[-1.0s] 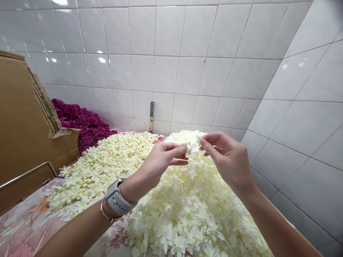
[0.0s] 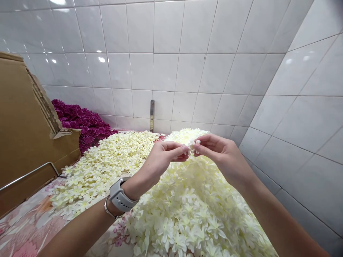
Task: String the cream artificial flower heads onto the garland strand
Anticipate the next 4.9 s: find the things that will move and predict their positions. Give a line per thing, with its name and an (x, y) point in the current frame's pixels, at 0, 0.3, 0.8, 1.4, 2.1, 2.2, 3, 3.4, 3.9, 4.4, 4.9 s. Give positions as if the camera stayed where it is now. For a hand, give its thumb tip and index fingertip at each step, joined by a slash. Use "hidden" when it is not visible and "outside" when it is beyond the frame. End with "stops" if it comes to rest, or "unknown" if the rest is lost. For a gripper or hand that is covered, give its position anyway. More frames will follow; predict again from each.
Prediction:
cream artificial flower head stack: (191, 148) (187, 149) (193, 146) (186, 144) (189, 151) (191, 151) (190, 150) (189, 149) (189, 149) (192, 151) (194, 152)
left hand: (193, 149)/(194, 155) (187, 147)/(188, 154) (197, 148)/(197, 156) (186, 142)/(187, 151) (194, 150)/(192, 157) (195, 152)/(193, 157) (195, 151)/(193, 157) (194, 151)/(191, 156) (193, 150)/(190, 156) (197, 152)/(195, 156) (197, 153)/(197, 157)
right hand: (192, 148)/(194, 148) (202, 143)/(203, 138) (194, 147)/(201, 146) (192, 149)/(194, 146) (189, 152)/(193, 152) (189, 154)/(194, 156) (191, 151)/(193, 155) (194, 145)/(195, 144) (202, 139)/(198, 141) (194, 152)/(194, 158) (195, 155)/(197, 158)

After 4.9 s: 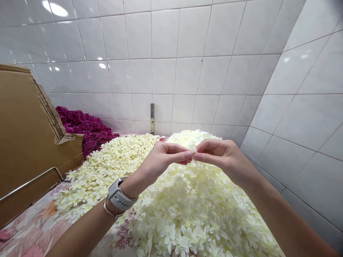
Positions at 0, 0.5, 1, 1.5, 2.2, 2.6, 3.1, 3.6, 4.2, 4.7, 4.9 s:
cream artificial flower head stack: (193, 154) (189, 149) (198, 153) (188, 146) (190, 148) (190, 148) (189, 149) (188, 150) (190, 154) (192, 149) (189, 149)
left hand: (195, 154)/(196, 159) (188, 147)/(187, 155) (199, 155)/(196, 163) (189, 146)/(187, 151) (188, 148)/(188, 153) (189, 148)/(187, 154) (189, 148)/(187, 154) (189, 148)/(187, 154) (198, 153)/(195, 160) (194, 149)/(192, 153) (189, 149)/(185, 151)
right hand: (193, 157)/(196, 159) (200, 145)/(201, 149) (197, 142)/(193, 145) (198, 143)/(197, 142) (198, 148)/(194, 141) (197, 145)/(198, 143) (199, 148)/(203, 140) (200, 140)/(206, 139) (189, 157)/(197, 159) (196, 149)/(196, 150) (197, 145)/(199, 147)

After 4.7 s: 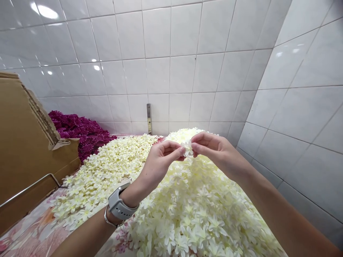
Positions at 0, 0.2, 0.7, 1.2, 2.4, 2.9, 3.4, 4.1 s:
cream artificial flower head stack: (188, 148) (184, 148) (180, 149) (179, 147) (189, 149) (187, 150) stops
left hand: (189, 148)/(187, 152) (184, 148)/(181, 151) (184, 150)/(176, 148) (179, 147)/(178, 147) (189, 152)/(190, 160) (189, 152)/(189, 159) (187, 151)/(188, 158) (186, 151)/(185, 156)
right hand: (191, 148)/(191, 149) (193, 144)/(195, 146) (183, 154)/(189, 158) (193, 143)/(195, 148) (191, 145)/(193, 154) (187, 149)/(190, 157) (186, 150)/(190, 156) (188, 149)/(188, 153)

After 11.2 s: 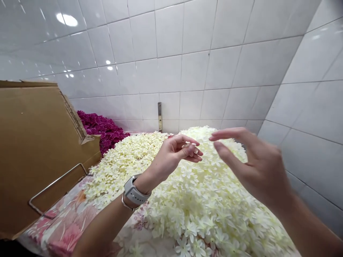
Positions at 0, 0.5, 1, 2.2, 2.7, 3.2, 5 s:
cream artificial flower head stack: (190, 148) (203, 147) (203, 149) (202, 154) (202, 149) (198, 158) (148, 191)
left hand: (200, 146)/(198, 144) (206, 154)/(207, 152) (202, 153)/(206, 152) (202, 150)/(200, 161) (200, 144)/(198, 158) (198, 153)/(194, 169) (149, 192)/(152, 170)
right hand: (215, 145)/(212, 142) (206, 151)/(203, 149) (208, 152)/(209, 154) (205, 150)/(211, 158) (204, 142)/(209, 155) (200, 154)/(211, 173) (135, 182)/(136, 176)

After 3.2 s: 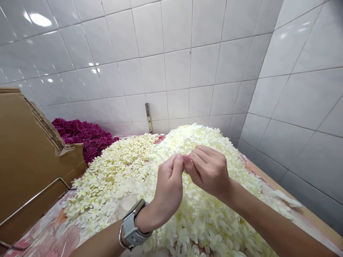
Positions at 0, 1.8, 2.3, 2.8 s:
cream artificial flower head stack: (183, 160) (135, 201) hidden hidden
left hand: (182, 155)/(180, 173) (137, 202)/(139, 177) (130, 204)/(126, 183) (119, 214)/(109, 176)
right hand: (184, 156)/(196, 175) (121, 193)/(122, 186) (123, 189)/(123, 192) (118, 196)/(116, 196)

